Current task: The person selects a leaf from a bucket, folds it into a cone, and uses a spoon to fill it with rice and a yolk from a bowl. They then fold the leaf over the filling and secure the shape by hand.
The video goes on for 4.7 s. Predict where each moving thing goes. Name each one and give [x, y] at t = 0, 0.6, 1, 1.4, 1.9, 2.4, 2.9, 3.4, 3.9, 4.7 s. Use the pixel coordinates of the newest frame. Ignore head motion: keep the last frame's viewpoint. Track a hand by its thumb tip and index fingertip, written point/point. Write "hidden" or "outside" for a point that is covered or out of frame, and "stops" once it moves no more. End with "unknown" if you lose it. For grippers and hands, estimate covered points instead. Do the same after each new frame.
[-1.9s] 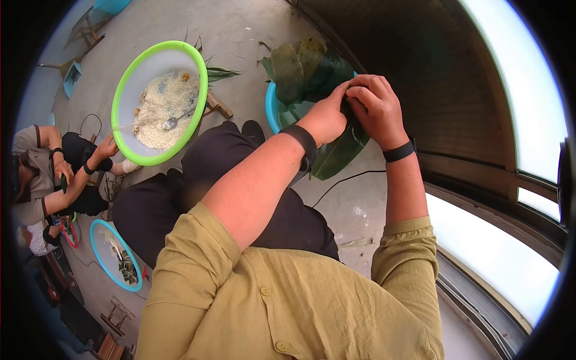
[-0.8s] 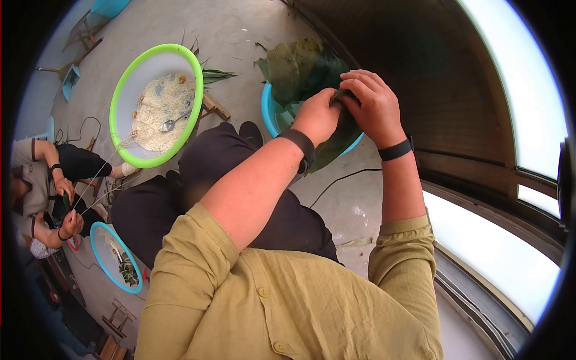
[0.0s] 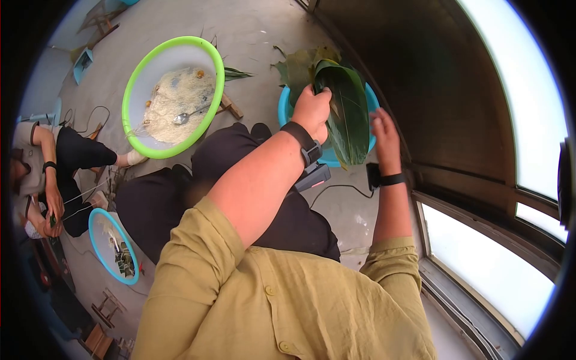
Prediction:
green bamboo leaf wrapper: [346, 110] [240, 51] [117, 146] [120, 149] [116, 149] [126, 143] [138, 136] [154, 127] [149, 134] [143, 137]
metal spoon: [189, 115] [189, 115] [189, 115] [188, 115] [168, 97] [180, 96] [156, 98] [145, 105] [143, 90] [155, 100]
left hand: [327, 87]/[330, 84] [194, 44]/[200, 36] [98, 150]/[99, 143] [103, 146]/[105, 141] [100, 146]/[102, 141] [111, 140]/[114, 135] [123, 134]/[125, 129] [138, 124]/[142, 119] [135, 131]/[137, 123] [129, 134]/[130, 126]
right hand: [370, 124]/[376, 109] [335, 110]/[336, 88] [152, 110]/[148, 102] [196, 105]/[198, 106] [174, 85]/[180, 85] [181, 93]/[184, 94] [166, 93]/[167, 96] [154, 96]/[158, 97] [154, 83]/[154, 83] [162, 98]/[161, 97]

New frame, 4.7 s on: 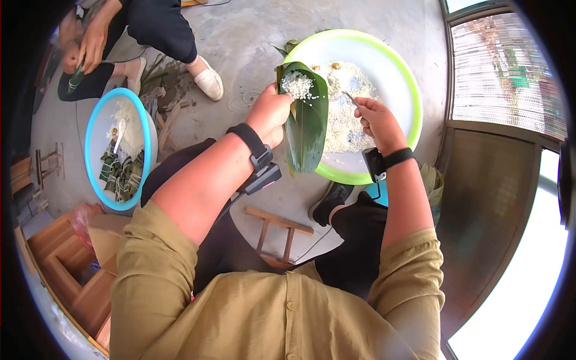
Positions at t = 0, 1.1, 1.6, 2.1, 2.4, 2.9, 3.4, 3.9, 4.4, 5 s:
green bamboo leaf wrapper: [306, 117] [298, 113] [306, 116] [314, 126] [300, 117] [295, 115] [318, 130] [313, 132] [310, 129] [320, 151]
metal spoon: [347, 95] [327, 111] [358, 102] [339, 92] [357, 120] [333, 111] [342, 107] [335, 107] [363, 97] hidden
left hand: [294, 92]/[300, 83] [289, 92]/[295, 79] [297, 93]/[305, 84] [307, 105]/[312, 93] [289, 93]/[297, 81] [286, 92]/[290, 80] [309, 110]/[315, 100] [308, 114]/[317, 98] [303, 111]/[312, 93] [320, 133]/[334, 107]
right hand: [359, 108]/[354, 101] [337, 119]/[332, 114] [375, 118]/[368, 110] [366, 113]/[358, 102] [375, 127]/[366, 122] [346, 121]/[339, 115] [364, 124]/[356, 113] [362, 120]/[352, 114] [388, 120]/[381, 108] [359, 121]/[358, 92]

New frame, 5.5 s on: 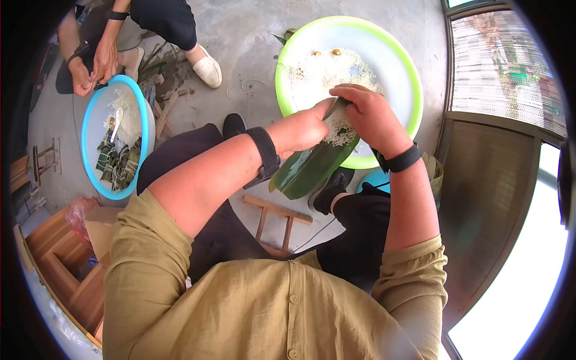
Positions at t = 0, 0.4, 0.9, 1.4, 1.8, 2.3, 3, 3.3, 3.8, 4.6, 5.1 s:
green bamboo leaf wrapper: [324, 151] [339, 148] [324, 146] [304, 115] [298, 111] [301, 108] [320, 117] [315, 117] [292, 110] [291, 106] [298, 107]
metal spoon: hidden hidden [355, 147] [339, 111] [344, 121] [353, 97] [361, 78] [346, 78] [357, 99] [349, 58] [333, 63]
orange egg yolk: [336, 52] [336, 52] [336, 52] [336, 52] [336, 52] [336, 52] [336, 52] [336, 52] [336, 52] [336, 51] [317, 52]
left hand: [326, 132]/[343, 102] [336, 94]/[350, 116] [322, 94]/[342, 106] [289, 62]/[315, 70] [281, 58]/[307, 63] [278, 56]/[302, 61] [299, 66]/[323, 71] [295, 65]/[321, 70] [268, 60]/[292, 62] [265, 58]/[289, 59] [272, 58]/[295, 60]
right hand: [353, 105]/[336, 92] [362, 98]/[347, 91] [358, 93]/[344, 77] [357, 124]/[355, 122] [361, 124]/[357, 125] [375, 116]/[367, 110] [392, 104]/[386, 95] [382, 103]/[375, 96] [384, 107]/[377, 103] [363, 74]/[358, 65] [347, 81]/[339, 75]

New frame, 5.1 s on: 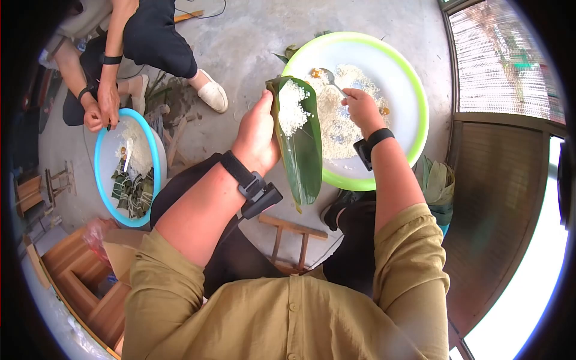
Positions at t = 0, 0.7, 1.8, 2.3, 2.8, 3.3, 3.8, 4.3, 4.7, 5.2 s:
green bamboo leaf wrapper: [299, 139] [308, 134] [324, 152] [324, 150] [322, 148] [320, 140] stops
metal spoon: [333, 83] [362, 88] [338, 117] [342, 114] [348, 111] [344, 135] [338, 128] [354, 110] [370, 109] [336, 136]
orange egg yolk: [316, 73] [336, 70] [323, 126] [318, 125] [311, 118] [306, 99] [308, 102] [308, 100] stops
left hand: [267, 91]/[292, 90] [274, 88]/[298, 87] [305, 96]/[334, 102] [303, 94]/[332, 99] [300, 92]/[330, 98] [291, 87]/[321, 88] [295, 89]/[326, 91] [292, 90]/[324, 90] [286, 89]/[316, 86] [290, 86]/[320, 86]
right hand: [349, 100]/[341, 94] [386, 114]/[375, 101] [378, 147]/[362, 129] [386, 143]/[371, 126] [390, 142]/[376, 123] [393, 155]/[378, 143] [384, 147]/[368, 134] [392, 136]/[381, 122] [402, 139]/[394, 122] [381, 148]/[372, 140]

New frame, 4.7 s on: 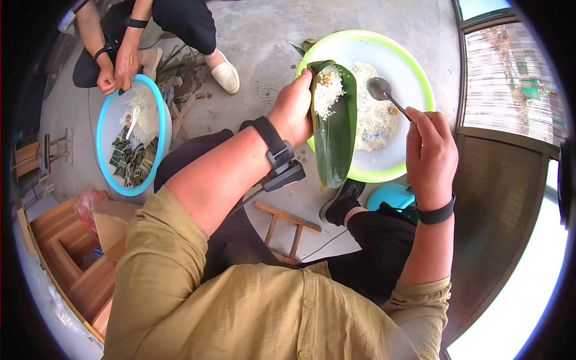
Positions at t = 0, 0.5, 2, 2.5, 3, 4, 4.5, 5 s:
green bamboo leaf wrapper: [333, 121] [336, 122] [336, 121] [360, 124] [370, 124] [411, 66] [398, 58] [394, 56]
metal spoon: [389, 97] [356, 115] hidden hidden hidden hidden hidden hidden
orange egg yolk: [324, 79] [329, 78] [333, 80] [356, 75] [363, 72] hidden hidden hidden
left hand: [309, 70]/[337, 73] [314, 68]/[342, 73] [318, 64]/[344, 69] [335, 54]/[372, 61] [342, 51]/[381, 60] [361, 51]/[393, 59] [363, 50]/[390, 53] [375, 60]/[381, 52]
right hand: [415, 128]/[410, 111] [396, 133]/[389, 122] [370, 140]/[371, 126] [382, 137]/[372, 119] [383, 145]/[372, 131] [417, 78]/[419, 66] [421, 63]/[420, 50] [416, 59]/[416, 44]

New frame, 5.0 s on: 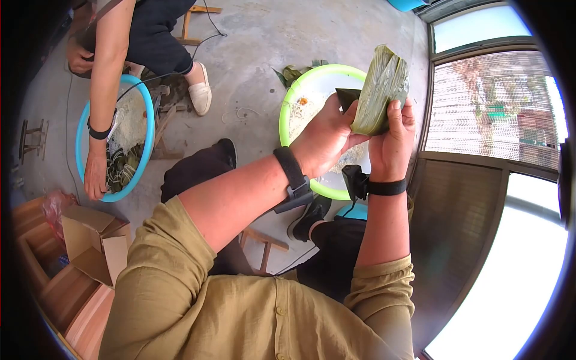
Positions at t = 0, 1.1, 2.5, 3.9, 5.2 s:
green bamboo leaf wrapper: [376, 97] [363, 102] [382, 116] [382, 131] [391, 130]
left hand: [364, 101]/[366, 93] [360, 104]/[355, 99] [364, 133]/[369, 110] [371, 143]/[370, 127] [370, 147]/[382, 123]
right hand: [393, 100]/[394, 88] [380, 103]/[379, 95] [382, 122]/[383, 103] [378, 131]/[379, 115] [392, 122]/[390, 117]

